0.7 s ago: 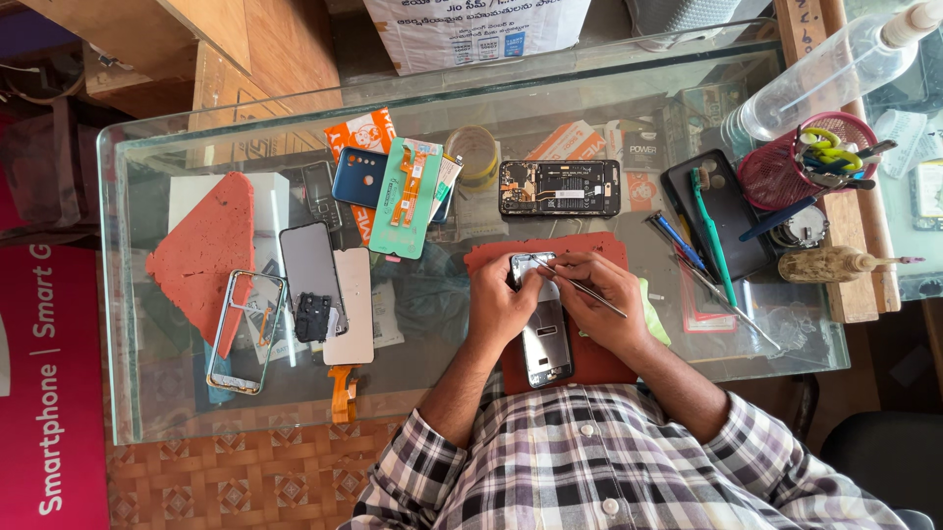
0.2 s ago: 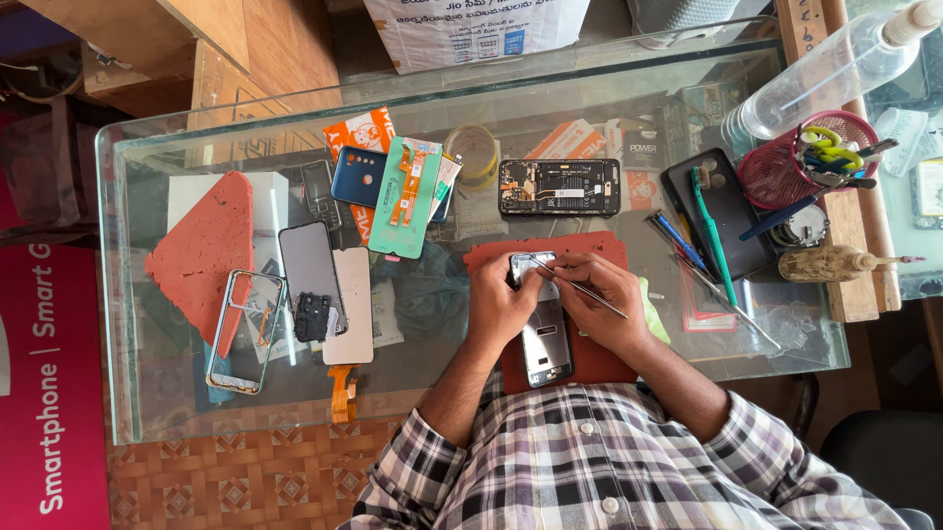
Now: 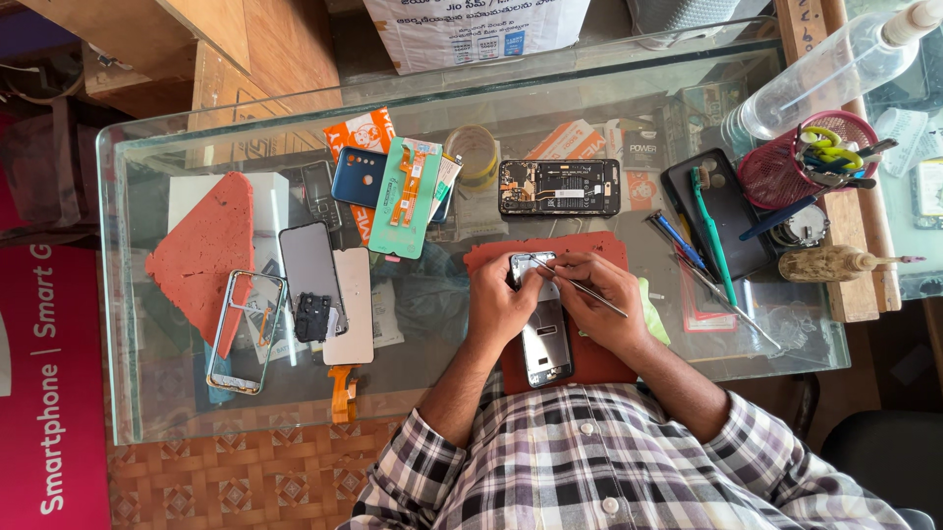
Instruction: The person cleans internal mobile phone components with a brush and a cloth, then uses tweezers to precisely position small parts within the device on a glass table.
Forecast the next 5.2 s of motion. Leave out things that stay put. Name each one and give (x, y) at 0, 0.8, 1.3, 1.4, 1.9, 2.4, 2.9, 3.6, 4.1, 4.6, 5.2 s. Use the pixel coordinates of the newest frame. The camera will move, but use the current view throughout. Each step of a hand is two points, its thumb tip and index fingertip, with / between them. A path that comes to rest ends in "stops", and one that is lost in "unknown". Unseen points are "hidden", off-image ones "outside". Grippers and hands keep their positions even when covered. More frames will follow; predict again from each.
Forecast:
silver phone display frame: (542, 321) (542, 321) (541, 320) (541, 319) (543, 320) (542, 320) (542, 319) (541, 319) (540, 319) (540, 318) (529, 294)
metal tweezers: (586, 290) (591, 291) (584, 291) (584, 290) (585, 292) (586, 296) (583, 309) (592, 293) (590, 294) (593, 285) (646, 361)
left hand: (534, 269)/(537, 264) (535, 268)/(537, 260) (535, 268)/(535, 263) (535, 267)/(534, 265) (535, 267)/(535, 261) (535, 268)/(536, 264) (535, 267)/(535, 261) (535, 268)/(535, 266) (534, 270)/(536, 264) (533, 268)/(535, 262) (516, 252)/(516, 242)
right hand: (561, 281)/(564, 276) (564, 277)/(566, 274) (561, 279)/(561, 273) (561, 280)/(559, 274) (561, 280)/(562, 272) (559, 280)/(564, 276) (559, 285)/(554, 280) (567, 274)/(571, 274) (564, 274)/(570, 273) (575, 273)/(579, 268) (610, 353)/(604, 343)

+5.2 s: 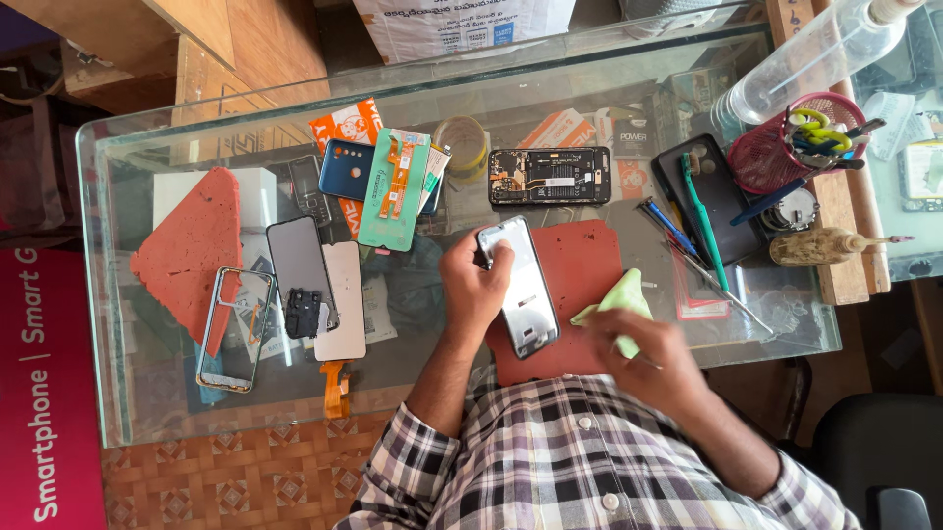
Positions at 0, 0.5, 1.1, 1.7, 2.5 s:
metal tweezers: (637, 350) (646, 233) stops
green toothbrush: (706, 224) (704, 218) (698, 211) (572, 257) (595, 330)
left hand: (504, 245)/(504, 235) (524, 249)/(519, 246) (518, 245)/(514, 242) stops
right hand: (600, 344)/(594, 334) (702, 255)/(708, 242) (695, 224)/(710, 206) (579, 285)/(560, 241) (622, 364)/(588, 308)

